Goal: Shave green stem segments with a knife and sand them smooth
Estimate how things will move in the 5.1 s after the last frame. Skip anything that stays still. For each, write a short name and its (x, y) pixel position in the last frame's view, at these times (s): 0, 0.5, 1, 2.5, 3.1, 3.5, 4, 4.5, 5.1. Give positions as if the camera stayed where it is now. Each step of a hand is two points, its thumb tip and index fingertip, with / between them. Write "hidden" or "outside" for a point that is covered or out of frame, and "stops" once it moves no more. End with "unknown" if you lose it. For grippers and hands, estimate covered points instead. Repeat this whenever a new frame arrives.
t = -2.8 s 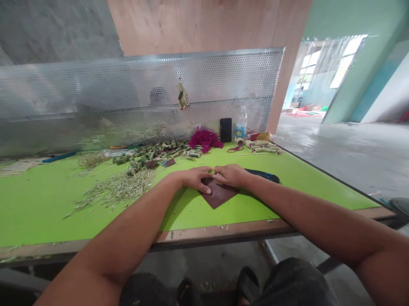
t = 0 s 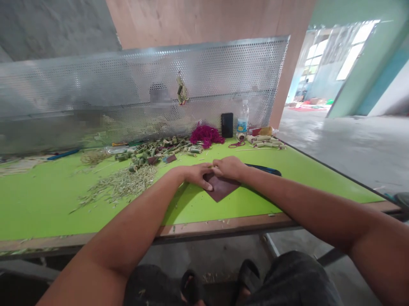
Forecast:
short pale green stem segment: (214, 167) (214, 169) (213, 169) (214, 168) (213, 170) (214, 178) (214, 178) (214, 177) (216, 175)

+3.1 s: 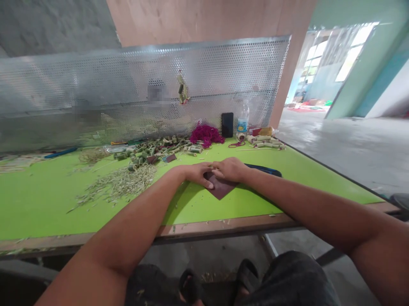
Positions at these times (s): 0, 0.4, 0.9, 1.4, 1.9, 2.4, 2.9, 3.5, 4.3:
short pale green stem segment: (214, 168) (215, 176) (215, 177) (215, 176) (217, 174) (216, 176) (216, 174) (226, 158) (224, 156)
right hand: (212, 175)/(212, 170) (213, 176)/(212, 170) (213, 175)/(214, 170) (213, 174)/(213, 169) (214, 175)/(214, 170) (213, 176)/(215, 170) (213, 175)/(214, 169) (224, 151)/(225, 161) (226, 145)/(226, 164)

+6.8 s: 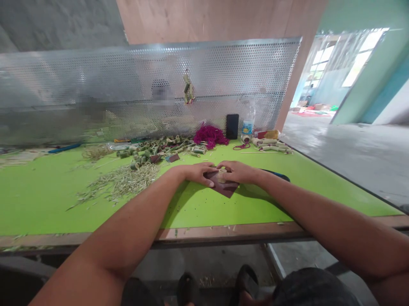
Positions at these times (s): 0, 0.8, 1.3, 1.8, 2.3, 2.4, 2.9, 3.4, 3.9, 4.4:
short pale green stem segment: (222, 173) (218, 179) (222, 178) (219, 178) (222, 175) (221, 176) (221, 179) (221, 178) (218, 181) (226, 171)
right hand: (220, 178)/(215, 172) (219, 183)/(212, 182) (221, 182)/(214, 173) (218, 180)/(212, 174) (219, 178)/(216, 174) (220, 179)/(215, 175) (221, 180)/(216, 175) (221, 180)/(217, 176) (223, 182)/(220, 182) (224, 175)/(221, 173)

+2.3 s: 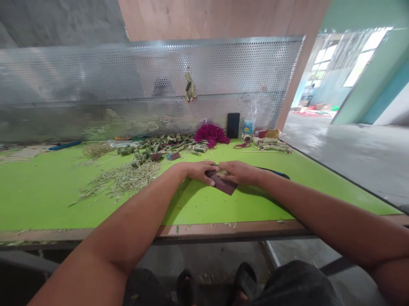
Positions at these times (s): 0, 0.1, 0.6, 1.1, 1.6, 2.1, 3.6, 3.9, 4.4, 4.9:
right hand: (220, 176)/(217, 172) (220, 177)/(216, 172) (221, 178)/(216, 173) (222, 178)/(217, 173) (224, 179)/(221, 179) (225, 173)/(222, 171) (225, 176)/(222, 178) (224, 178)/(221, 180) (225, 176)/(223, 178) (225, 174)/(223, 176)

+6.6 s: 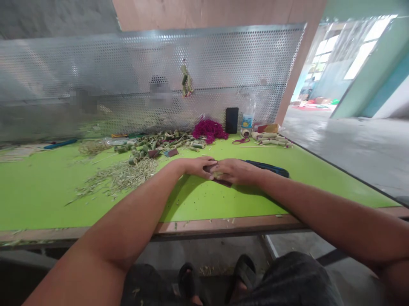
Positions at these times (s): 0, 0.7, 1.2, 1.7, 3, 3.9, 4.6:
short pale green stem segment: (218, 174) (223, 164) (225, 162) (226, 164) (225, 167) (231, 153) (227, 154)
left hand: (214, 180)/(217, 163) (214, 179)/(217, 161) (211, 178)/(216, 161) (213, 177)/(216, 160) (213, 176)/(214, 160) (221, 163)/(224, 140) (221, 165)/(225, 151)
right hand: (220, 173)/(213, 171) (221, 169)/(216, 168) (221, 169)/(216, 167) (222, 170)/(216, 168) (223, 172)/(217, 169) (232, 143)/(226, 155) (228, 154)/(225, 156)

